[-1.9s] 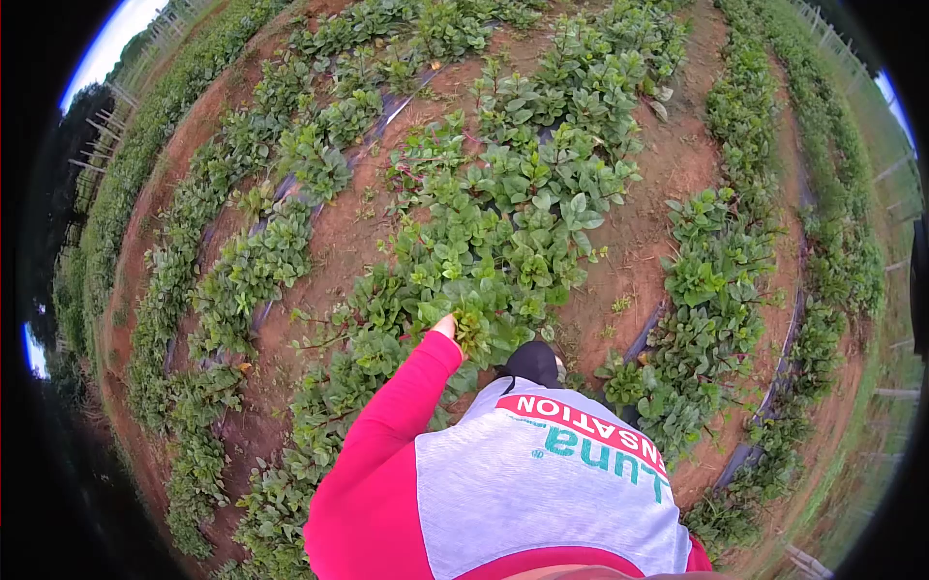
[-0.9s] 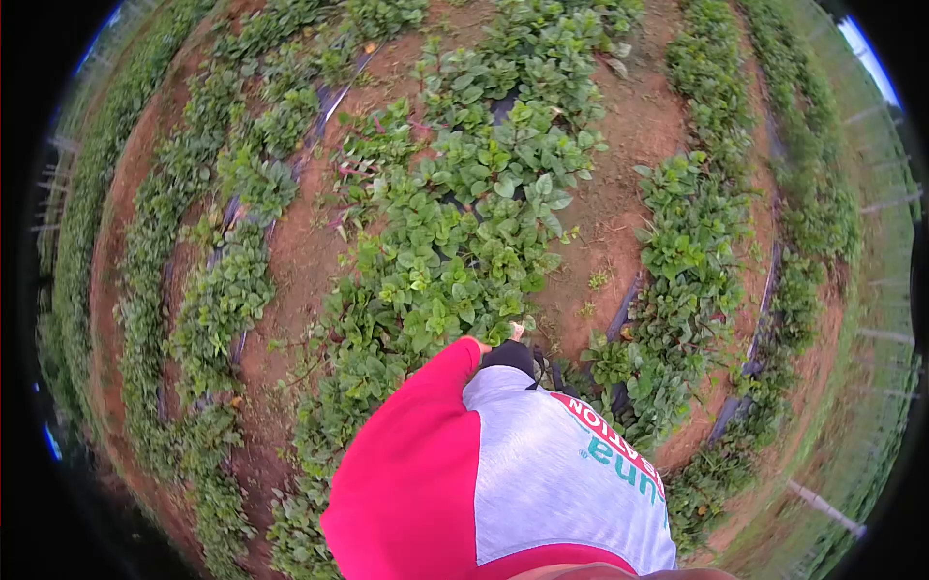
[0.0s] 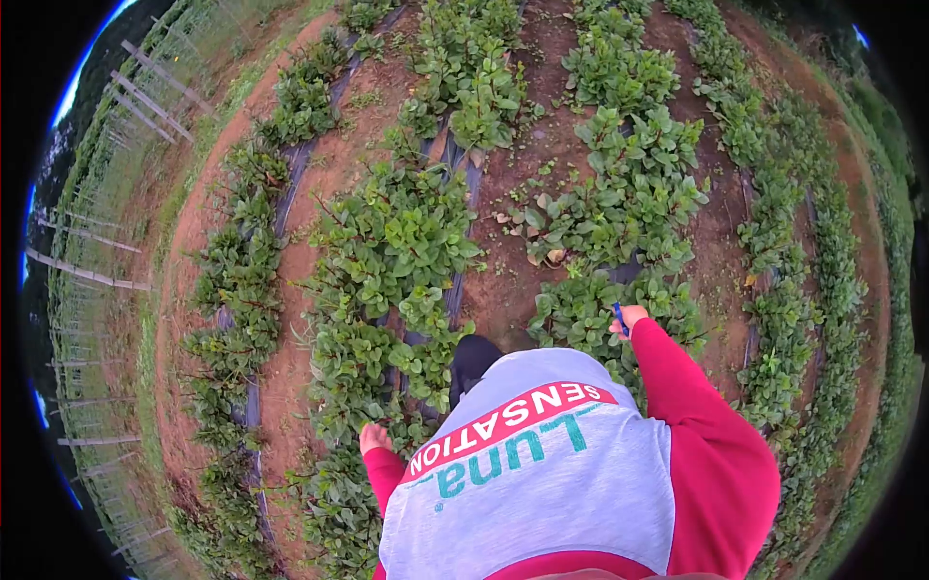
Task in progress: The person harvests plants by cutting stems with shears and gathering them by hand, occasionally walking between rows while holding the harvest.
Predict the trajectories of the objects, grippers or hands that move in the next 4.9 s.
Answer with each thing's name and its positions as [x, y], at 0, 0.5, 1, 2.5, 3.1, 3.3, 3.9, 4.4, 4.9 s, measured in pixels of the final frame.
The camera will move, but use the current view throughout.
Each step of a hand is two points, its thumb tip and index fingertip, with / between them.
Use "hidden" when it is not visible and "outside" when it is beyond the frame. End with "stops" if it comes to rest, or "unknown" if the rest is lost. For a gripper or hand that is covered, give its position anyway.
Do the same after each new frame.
blue-handled scissors: [620, 318] [616, 296] [578, 98] [509, 77] [510, 90] [500, 93] [555, 97] [529, 87] [535, 91]
bunch of red-stemmed spinach cuttings: hidden hidden hidden [476, 67] [483, 95] [488, 97] [513, 91] [527, 97] [530, 106]
left hand: [367, 423]/[365, 419] [371, 280]/[375, 283] [473, 70]/[470, 69] [469, 67]/[489, 62] [489, 93]/[491, 97] [494, 96]/[496, 98] [517, 89]/[522, 89] [518, 98]/[526, 95] [532, 104]/[535, 107]
right hand: [615, 303]/[614, 309] [613, 294]/[618, 299] [584, 94]/[583, 99] [508, 73]/[507, 71] [507, 86]/[509, 94] [496, 90]/[503, 97] [553, 94]/[556, 95] [535, 84]/[530, 86] [536, 87]/[536, 94]

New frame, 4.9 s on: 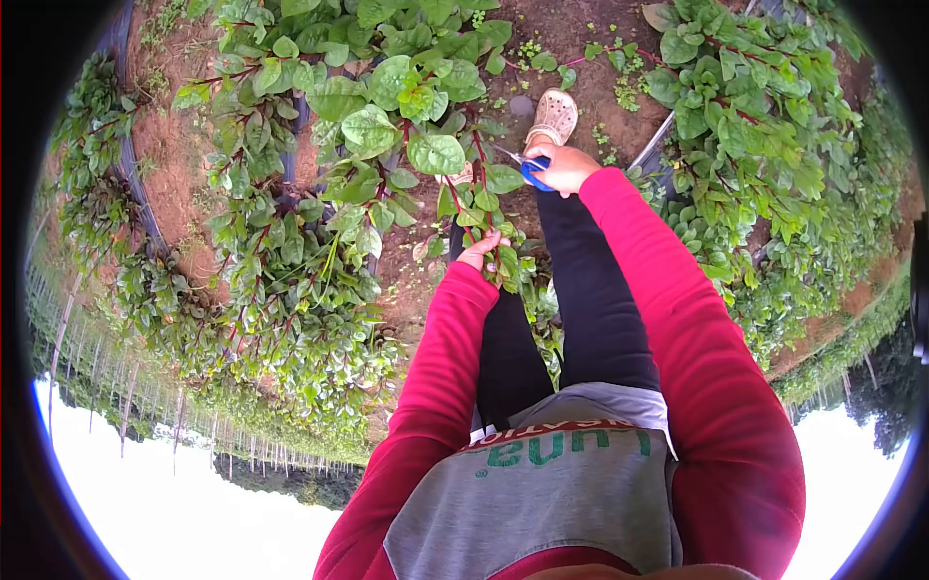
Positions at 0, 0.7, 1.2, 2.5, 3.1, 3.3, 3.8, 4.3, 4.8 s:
blue-handled scissors: [527, 165] [562, 133] [661, 73] [588, 147] outside hidden hidden hidden hidden
bunch of red-stemmed spinach cuttings: [488, 236] [527, 231] [555, 200] [541, 236] [477, 249] [443, 253] [533, 27] outside hidden
left hand: [495, 228]/[498, 236] [532, 234]/[546, 232] [564, 206]/[570, 219] [566, 284]/[563, 270] [493, 297]/[534, 274] [473, 265]/[492, 250] [535, 21]/[565, 30] outside unknown
right hand: [532, 171]/[530, 154] [565, 133]/[570, 126] [668, 70]/[675, 74] [584, 141]/[598, 147] [584, 2]/outside unknown

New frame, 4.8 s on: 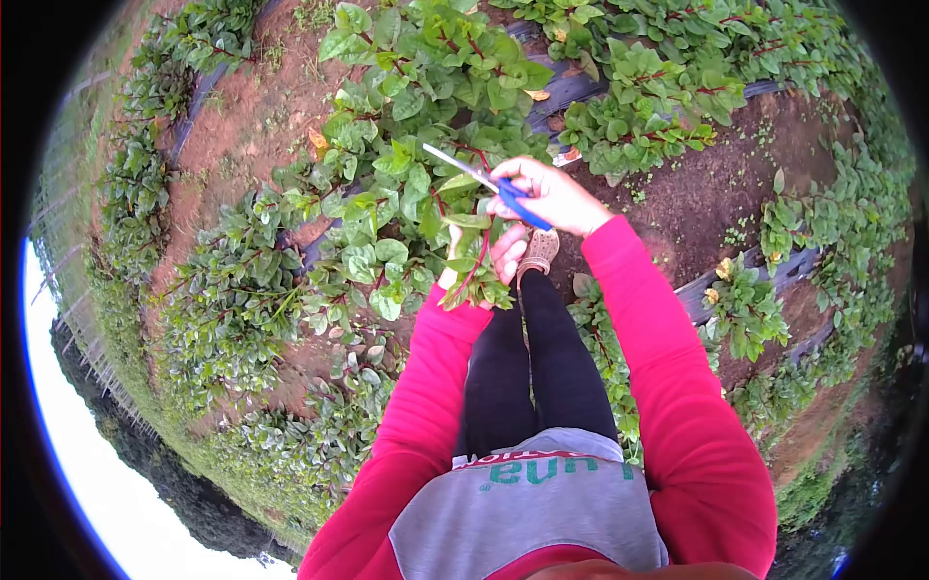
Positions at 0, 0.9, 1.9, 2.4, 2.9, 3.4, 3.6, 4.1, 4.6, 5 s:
blue-handled scissors: [496, 187] [499, 192] [605, 285] [680, 373] [635, 353] [626, 355] [625, 341] [651, 378] [630, 417] [573, 455]
bunch of red-stemmed spinach cuttings: [473, 261] [474, 301] [572, 376] [608, 331] [639, 316] [630, 299] [638, 303] [682, 326] [762, 366] [684, 405]
left hand: [462, 224]/[499, 215] [489, 314]/[498, 299] [569, 390]/[582, 393] [610, 324]/[613, 339] [624, 343]/[616, 345] [611, 323]/[604, 318] [623, 323]/[618, 317] [676, 327]/[669, 338] [763, 367]/[761, 371] [681, 410]/[666, 413]
right hand: [503, 201]/[493, 176] [496, 191]/[493, 186] [598, 299]/[610, 292] [671, 379]/[683, 380] [629, 359]/[638, 358] [634, 348]/[625, 354] [631, 339]/[626, 338] [651, 379]/[649, 376] [626, 420]/[629, 420] [574, 453]/[570, 459]

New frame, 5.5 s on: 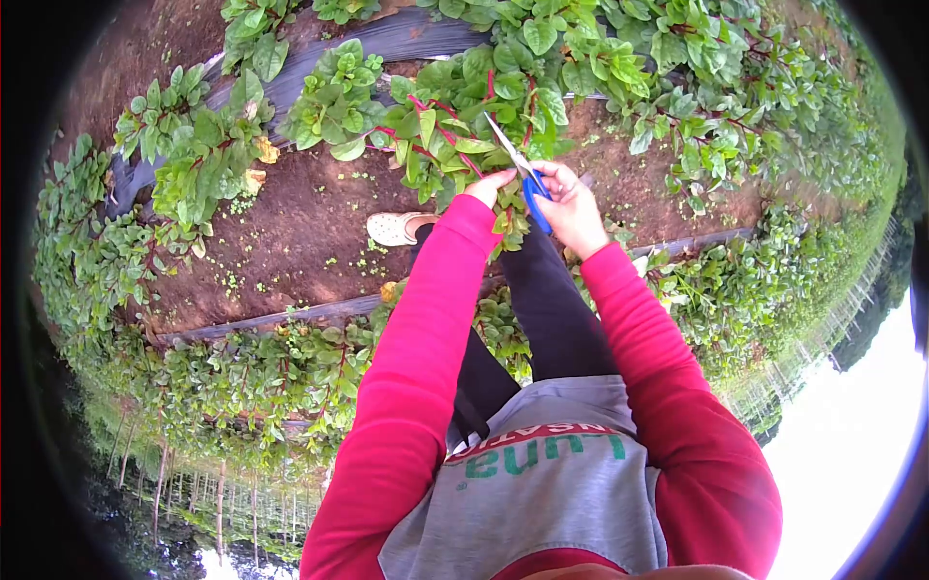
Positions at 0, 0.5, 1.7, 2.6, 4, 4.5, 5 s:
blue-handled scissors: [524, 170] [550, 103] [283, 355] [270, 385] [258, 450] [277, 429] [256, 398]
bunch of red-stemmed spinach cuttings: [457, 159] [444, 165] [369, 366] [292, 403] [290, 456] [285, 435] [278, 427]
left hand: [510, 162]/[519, 172] [491, 174]/[499, 174] [378, 380]/[374, 361] [269, 405]/[269, 402] [290, 458]/[277, 449] [275, 438]/[269, 429] [262, 435]/[258, 426]
right hand: [536, 184]/[540, 154] [540, 89]/[553, 107] [294, 358]/[276, 353] [275, 392]/[267, 379] [263, 451]/[261, 449] [275, 431]/[278, 427] [263, 403]/[262, 390]

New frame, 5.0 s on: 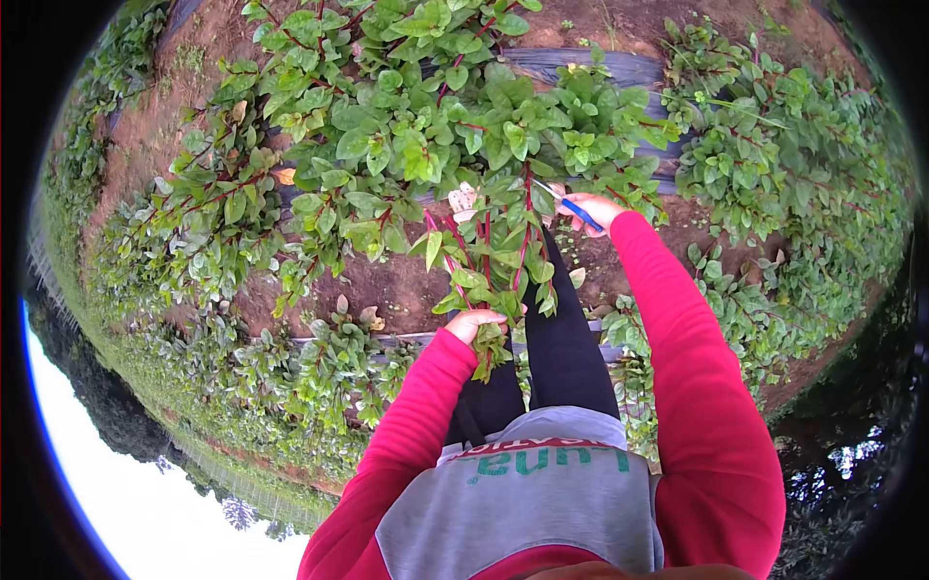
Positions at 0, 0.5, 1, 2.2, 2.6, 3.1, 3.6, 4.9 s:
blue-handled scissors: [570, 207] [551, 205] outside [489, 170] [488, 166] [485, 193] [543, 307] [651, 352]
bunch of red-stemmed spinach cuttings: [476, 283] [459, 289] [400, 309] [438, 301] [439, 304] [449, 303] [530, 362] [646, 318]
left hand: [505, 311]/[513, 305] [475, 324]/[493, 315] [403, 347]/[423, 324] [459, 327]/[474, 336] [465, 335]/[478, 342] [471, 336]/[483, 346] [538, 372]/[524, 386] [638, 329]/[631, 327]
right hand: [558, 202]/[557, 199] [543, 200]/[540, 188] outside [484, 173]/[500, 162] [487, 165]/[498, 165] [483, 191]/[482, 189] [549, 327]/[555, 299] [646, 356]/[647, 354]

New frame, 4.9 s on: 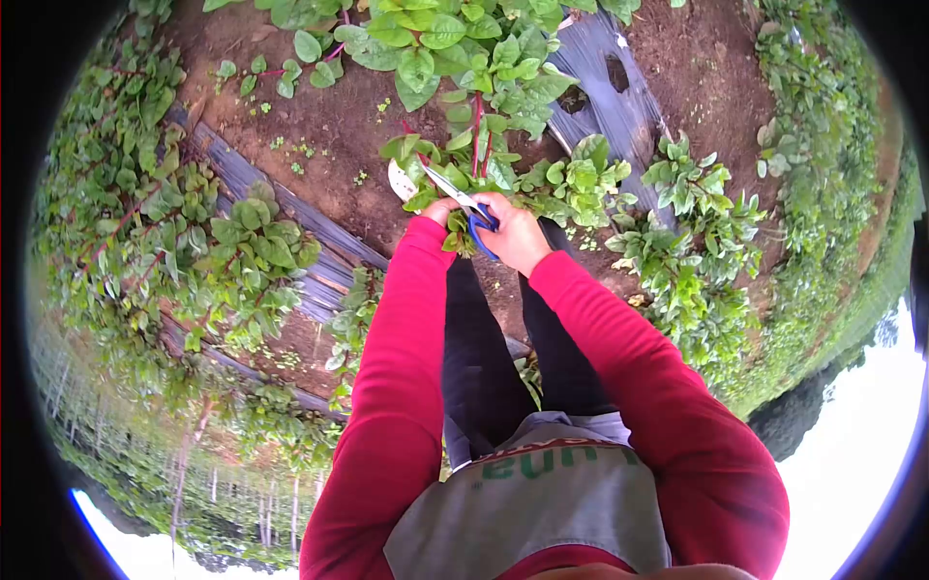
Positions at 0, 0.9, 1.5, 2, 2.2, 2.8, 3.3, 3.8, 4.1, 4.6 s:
blue-handled scissors: [467, 204] [451, 172] [371, 13] [401, 86] [466, 73] [439, 65] [353, 78] [190, 79] [192, 126] [257, 105]
bunch of red-stemmed spinach cuttings: [440, 196] [399, 209] [300, 179] [344, 111] [340, 113] [328, 124] [304, 133] [212, 203] [206, 196] [195, 187]
left hand: [463, 191]/[474, 191] [417, 231]/[441, 230] [304, 155]/[344, 145] [366, 105]/[381, 110] [364, 110]/[372, 117] [346, 125]/[361, 129] [314, 129]/[350, 116] [212, 205]/[234, 177] [200, 185]/[232, 153] [195, 201]/[209, 188]
right hand: [476, 224]/[477, 197] [442, 169]/[442, 155] [379, 18]/outside [409, 95]/[408, 75] [451, 70]/[462, 72] [418, 53]/[433, 62] [342, 75]/[353, 74] [196, 74]/[193, 67] [201, 127]/[194, 112] [237, 107]/[267, 95]

